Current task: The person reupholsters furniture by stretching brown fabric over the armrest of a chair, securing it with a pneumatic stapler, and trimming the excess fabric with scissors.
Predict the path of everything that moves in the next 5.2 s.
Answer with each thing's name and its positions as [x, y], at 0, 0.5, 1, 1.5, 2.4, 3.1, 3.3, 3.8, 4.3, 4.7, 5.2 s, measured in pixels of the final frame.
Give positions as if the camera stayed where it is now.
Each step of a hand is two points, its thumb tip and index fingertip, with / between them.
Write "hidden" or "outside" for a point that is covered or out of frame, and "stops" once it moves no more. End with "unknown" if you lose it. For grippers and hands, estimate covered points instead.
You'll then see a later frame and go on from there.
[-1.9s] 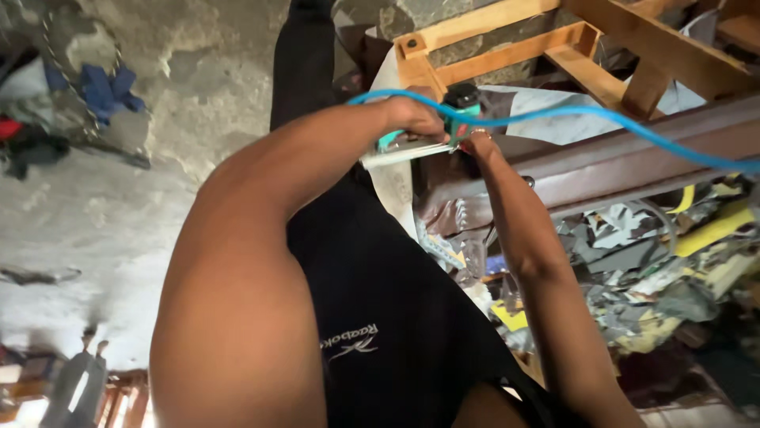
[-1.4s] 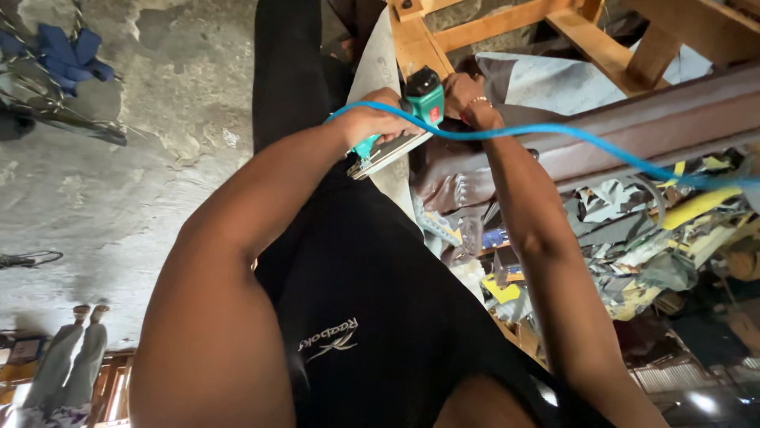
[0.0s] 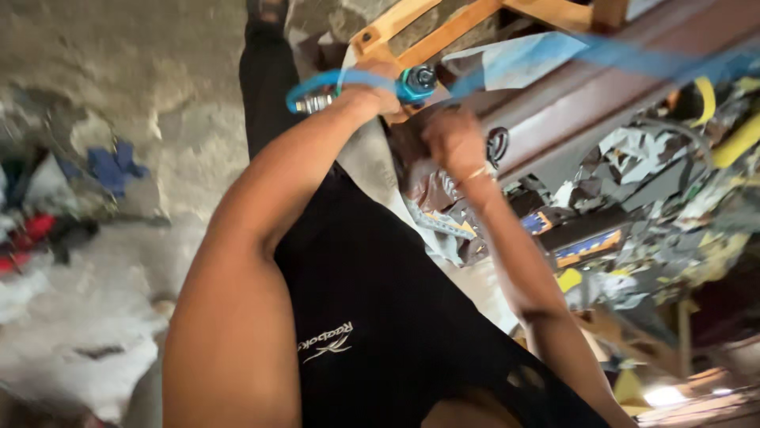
teal pneumatic stapler with blue hose: [386, 87] [561, 107] [602, 122] [621, 112] stops
black-handled scissors: [495, 150] [495, 150] [479, 222] [489, 247] [491, 241] stops
brown faux leather sheet: [374, 172] [374, 172] [374, 172] [374, 172] [382, 160] [397, 166] [396, 164] [411, 169] [412, 164] [425, 148] [405, 130]
left hand: [402, 110]/[405, 82] [527, 119]/[560, 105] [586, 112]/[614, 122] [361, 222]/[366, 170] [378, 134]/[379, 134] [414, 136]/[418, 139] [418, 143]/[425, 146] [432, 139]/[433, 132] [434, 133]/[438, 126] [432, 139]/[447, 135] [435, 126]/[440, 118]
right hand: [430, 137]/[430, 130] [448, 182]/[464, 172] [472, 238]/[491, 229] [474, 256]/[494, 255] [400, 193]/[380, 184] [418, 225]/[401, 213] [419, 206]/[398, 197] [439, 232]/[431, 224] [405, 183]/[436, 180] [425, 161]/[463, 163] [412, 147]/[419, 151]

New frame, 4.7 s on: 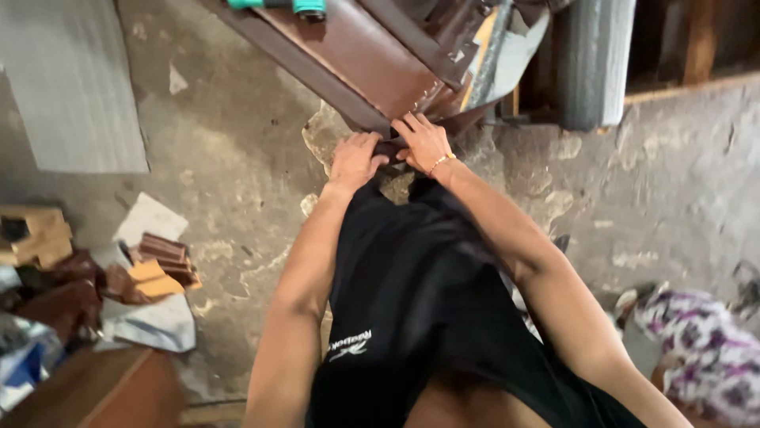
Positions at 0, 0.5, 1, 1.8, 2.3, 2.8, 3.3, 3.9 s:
brown faux leather sheet: [401, 139] [392, 158] [387, 149] [412, 146] [424, 148] [433, 145] [432, 155] [433, 152]
left hand: [382, 158]/[376, 144] [374, 156]/[368, 150] [371, 145]/[368, 144] [407, 169]/[394, 142] [394, 166]/[378, 162] [388, 162]/[368, 149] [389, 155]/[370, 137] [385, 155]/[367, 137]
right hand: [401, 158]/[393, 124] [401, 157]/[405, 145] [417, 156]/[422, 139] [418, 160]/[418, 153] [418, 184]/[422, 180] [357, 151]/[396, 168] [367, 166]/[375, 164] [360, 163]/[366, 163]

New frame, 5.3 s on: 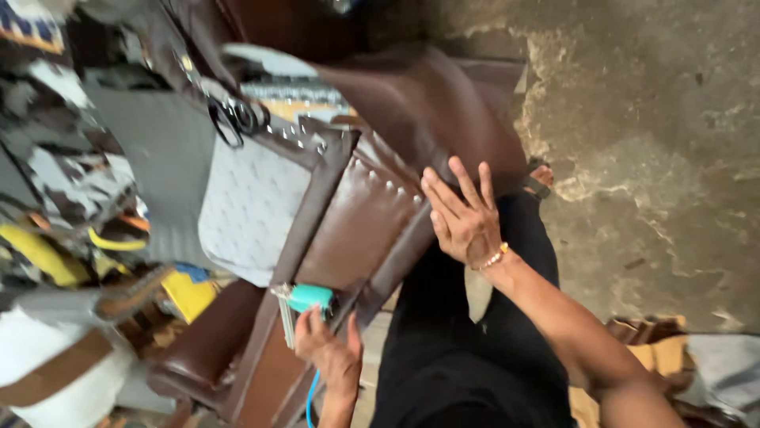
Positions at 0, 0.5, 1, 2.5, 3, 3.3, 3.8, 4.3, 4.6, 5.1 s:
teal pneumatic stapler with blue hose: [304, 311] [296, 314] [378, 211] [329, 254] [341, 259] stops
black-handled scissors: [217, 97] [217, 97] [217, 97] [217, 97] [217, 97] [217, 97] [201, 60] [204, 88] [201, 89] [226, 78]
brown faux leather sheet: [433, 113] [451, 119] [456, 110] [408, 97] [374, 64] [365, 67] [283, 99] [261, 112] [253, 104] [260, 79]
left hand: [350, 318]/[314, 309] [314, 324]/[295, 312] [394, 230]/[388, 200] [328, 260]/[327, 230] [285, 116]/[288, 91] [195, 93]/[183, 92] [223, 80]/[205, 80] [217, 90]/[200, 90] [207, 87]/[197, 89] [227, 72]/[240, 90]
right hand: [435, 207]/[424, 180] [433, 208]/[424, 183] [433, 208]/[423, 185] [415, 183]/[423, 173] [366, 123]/[347, 76] [318, 112]/[293, 87] [238, 87]/[228, 63] [235, 87]/[229, 82] [240, 112]/[225, 102] [245, 80]/[224, 63]

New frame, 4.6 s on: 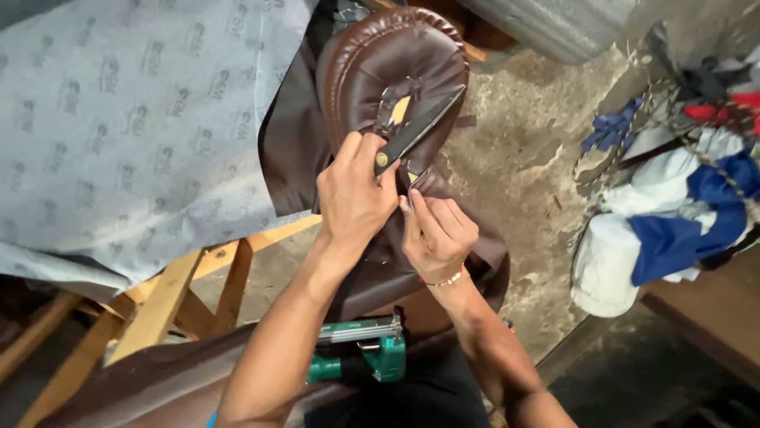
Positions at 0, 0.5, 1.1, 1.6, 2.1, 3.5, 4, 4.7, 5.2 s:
black-handled scissors: [389, 152] [422, 162] [397, 178] [404, 174] [417, 167] [440, 166] [409, 166] [410, 167] [403, 169]
brown faux leather sheet: [469, 232] [497, 225] [523, 155] [526, 135] [521, 138] [515, 147] [510, 130] [499, 128] [507, 138]
left hand: [398, 156]/[384, 148] [443, 172]/[419, 179] [422, 182]/[410, 202] [426, 181]/[407, 190] [440, 177]/[419, 185] [457, 171]/[441, 159] [434, 171]/[418, 173] [438, 175]/[420, 176] [428, 172]/[418, 178]
right hand: [407, 198]/[414, 190] [456, 194]/[460, 175] [499, 218]/[494, 189] [485, 201]/[480, 160] [477, 198]/[480, 167] [497, 197]/[485, 171] [466, 169]/[459, 139] [465, 172]/[448, 149] [470, 171]/[453, 144]

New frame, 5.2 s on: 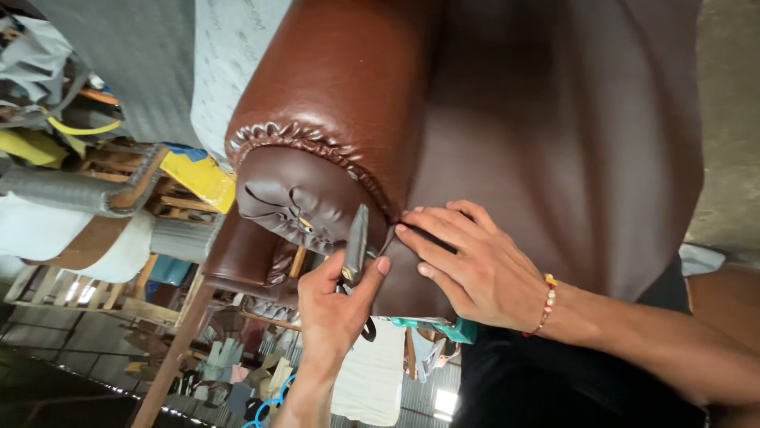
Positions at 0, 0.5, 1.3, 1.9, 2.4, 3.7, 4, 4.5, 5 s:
black-handled scissors: [351, 266] [349, 271] [356, 276] [341, 272] [341, 268] [343, 264] [356, 268] [354, 267] [336, 288]
brown faux leather sheet: [552, 155] [552, 160] [557, 168] [531, 196] [526, 183] [534, 179] [525, 162] [526, 150] [464, 263]
left hand: [385, 259]/[377, 264] [381, 267]/[372, 268] [378, 263]/[367, 263] [366, 256]/[356, 258] [368, 254]/[359, 256] [372, 264]/[360, 266] [377, 264]/[361, 265] [374, 260]/[358, 266] [377, 255]/[354, 261]
right hand: [423, 270]/[403, 231] [428, 286]/[394, 232] [463, 294]/[447, 267] [640, 209]/[616, 206] [633, 221]/[618, 216] [648, 210]/[639, 227] [618, 211]/[616, 235] [611, 210]/[613, 218] [404, 280]/[371, 263]

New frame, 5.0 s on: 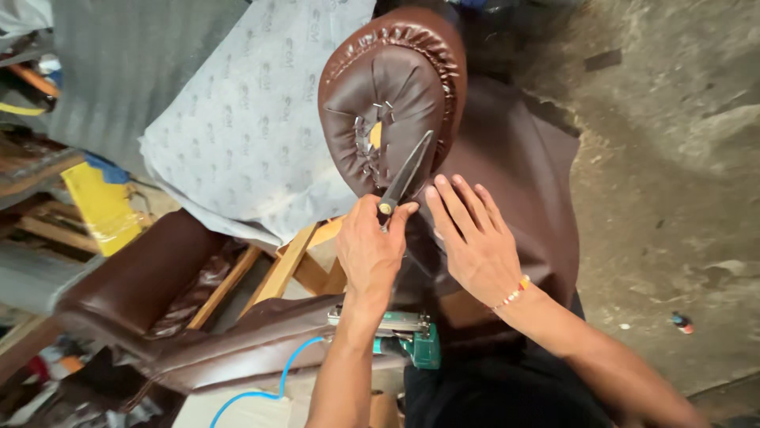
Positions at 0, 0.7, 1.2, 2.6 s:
teal pneumatic stapler with blue hose: [398, 335] [398, 335] [398, 335] [365, 224]
black-handled scissors: [389, 203] [244, 371] [253, 350] [253, 350]
brown faux leather sheet: [511, 190] [508, 212] [536, 281] [528, 218]
left hand: [413, 203]/[384, 210] [231, 367]/[232, 364] [300, 333]/[272, 325] [373, 247]/[358, 231]
right hand: [437, 225]/[426, 187] [443, 212]/[425, 185] [440, 214]/[421, 181] [408, 226]/[399, 187]

